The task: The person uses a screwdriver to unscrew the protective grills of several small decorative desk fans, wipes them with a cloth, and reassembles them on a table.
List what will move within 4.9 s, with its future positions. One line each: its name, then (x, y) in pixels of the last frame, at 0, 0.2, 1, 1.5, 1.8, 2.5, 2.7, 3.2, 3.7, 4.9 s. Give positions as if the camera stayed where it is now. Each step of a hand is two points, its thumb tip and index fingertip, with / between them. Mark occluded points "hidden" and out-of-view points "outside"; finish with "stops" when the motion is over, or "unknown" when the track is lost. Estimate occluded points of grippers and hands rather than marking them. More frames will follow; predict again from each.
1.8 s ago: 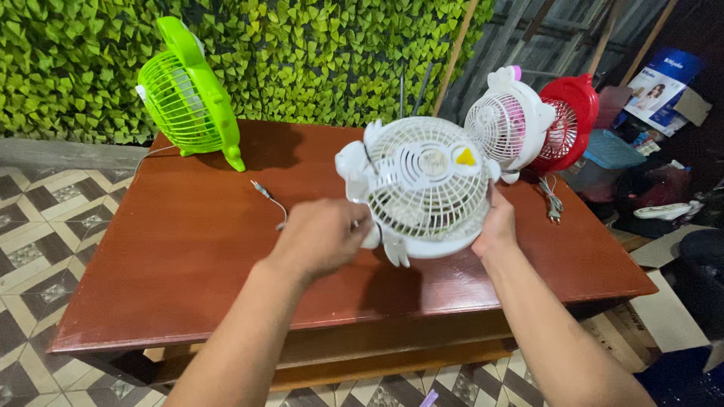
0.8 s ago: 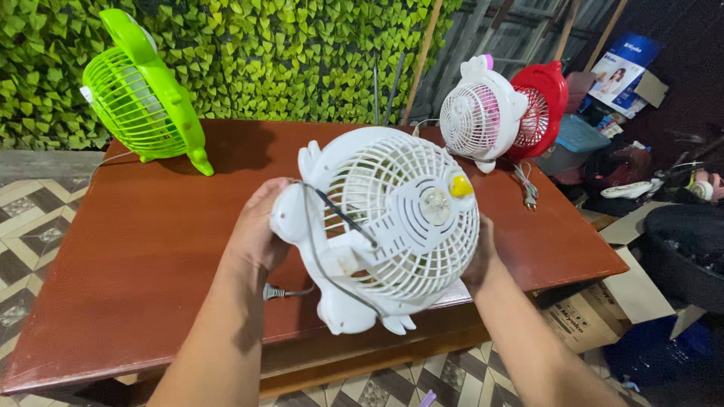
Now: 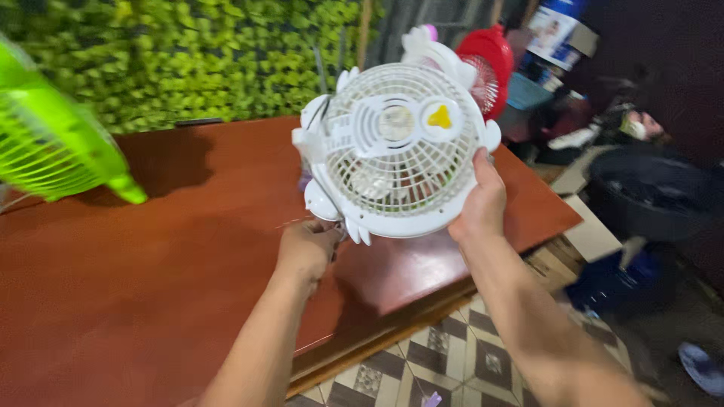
white fan with yellow knob: (396, 153) (463, 146) (500, 152) (506, 155) (505, 154) (490, 160) stops
green frog-shaped fan: (47, 136) (47, 136) (47, 136) (47, 136) (47, 136) (47, 136) (47, 136) (47, 136) (47, 136) (124, 168)
left hand: (339, 231)/(342, 235) (398, 235)/(398, 227) (480, 207)/(479, 204) (462, 183)/(476, 187) (460, 184)/(474, 191) (318, 196)/(330, 206) (251, 218)/(262, 224) (147, 249)/(146, 252) (110, 279)/(79, 262) (27, 202)/(9, 198)
right hand: (485, 148)/(463, 130) (548, 139)/(529, 128) (530, 127)/(547, 106) (540, 137)/(554, 113) (544, 143)/(564, 107) (383, 181)/(377, 156) (304, 204)/(292, 180) (145, 199)/(144, 159) (54, 171)/(81, 107) (208, 145)/(204, 150)

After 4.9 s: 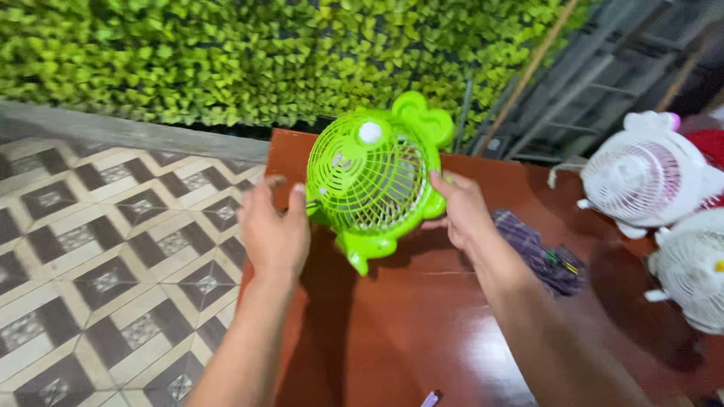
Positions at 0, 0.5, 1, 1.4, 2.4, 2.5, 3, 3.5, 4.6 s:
green frog-shaped fan: (371, 179) (405, 239) (426, 242) (419, 240) (419, 241) (420, 242) (424, 245) (412, 229) (409, 246)
purple plaid cloth: (535, 254) (535, 254) (535, 254) (510, 256) (567, 255) (564, 252) (596, 275) stops
yellow-handled screwdriver: (569, 267) (569, 267) (548, 259) (532, 254) (583, 237) (567, 236) (543, 254) (538, 288) hidden
green-handled screwdriver: (551, 257) (551, 257) (528, 253) (512, 250) hidden hidden (569, 258) stops
left hand: (301, 189)/(284, 180) (450, 224)/(421, 177) (465, 233)/(435, 183) (465, 227)/(426, 174) (466, 224)/(425, 179) (466, 223)/(425, 179) (462, 224)/(424, 177) (463, 222)/(451, 187) (455, 229)/(448, 192)
right hand: (435, 174)/(420, 175) (456, 244)/(435, 244) (515, 244)/(514, 234) (529, 257)/(528, 248) (575, 246)/(585, 238) (566, 247)/(574, 234) (541, 258)/(540, 245) (526, 293)/(525, 289) (470, 305)/(460, 284)

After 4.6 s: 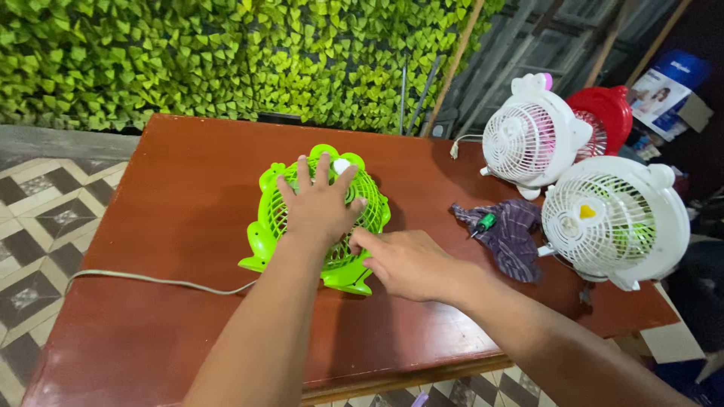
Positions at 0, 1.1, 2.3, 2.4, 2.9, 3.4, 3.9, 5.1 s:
left hand: (361, 201)/(355, 167) (372, 265)/(368, 254) (374, 268)/(374, 249) (373, 267)/(370, 249) (372, 269)/(372, 247) (367, 270)/(367, 247) (367, 273)/(369, 248) (364, 275)/(367, 256)
right hand: (367, 266)/(359, 249) (369, 252)/(382, 241) (371, 251)/(379, 241) (373, 251)/(376, 239) (368, 251)/(369, 237) (361, 265)/(363, 252) (372, 263)/(349, 237) (366, 252)/(372, 236)

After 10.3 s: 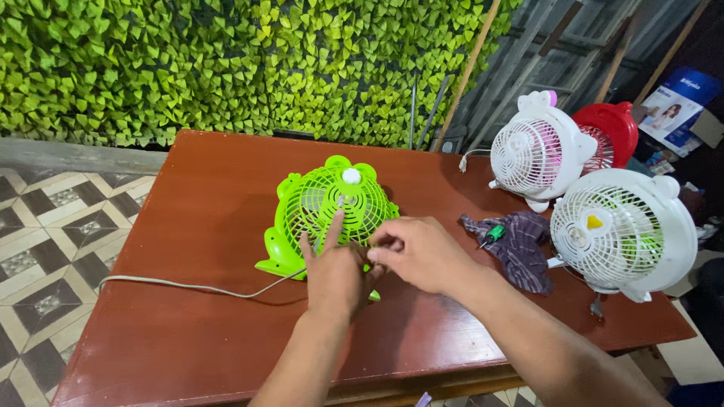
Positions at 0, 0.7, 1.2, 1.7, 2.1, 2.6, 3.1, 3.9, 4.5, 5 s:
yellow-handled screwdriver: (382, 259) (384, 256) (397, 248) (428, 232) (423, 243) (416, 246) hidden hidden hidden hidden
left hand: (381, 273)/(375, 259) (382, 274)/(377, 256) (371, 263)/(371, 246) (385, 219)/(376, 178) (386, 220)/(374, 179) (386, 219)/(375, 179) (386, 220)/(374, 180) (385, 221)/(373, 179) (385, 220)/(375, 179) (386, 253)/(386, 241)
right hand: (376, 258)/(376, 248) (385, 250)/(380, 240) (394, 253)/(392, 246) (422, 240)/(420, 233) (420, 249)/(419, 242) (413, 251)/(413, 245) (405, 250)/(396, 237) (405, 251)/(394, 231) (394, 238)/(394, 221) (394, 245)/(396, 218)

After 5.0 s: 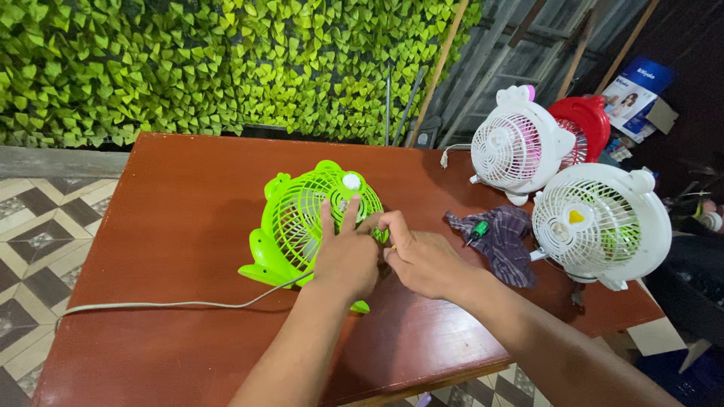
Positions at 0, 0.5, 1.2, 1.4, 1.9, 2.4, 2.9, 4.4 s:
left hand: (379, 262)/(378, 248) (383, 263)/(386, 250) (389, 263)/(388, 250) (387, 263)/(381, 251) (390, 264)/(391, 252) (392, 263)/(389, 246) (397, 264)/(389, 248) (375, 257)/(382, 248)
right hand: (388, 253)/(388, 226) (395, 259)/(395, 247) (399, 250)/(397, 230) (398, 242)/(404, 234) (400, 244)/(399, 232) (398, 239)/(404, 234) (405, 241)/(408, 230) (395, 256)/(382, 219)

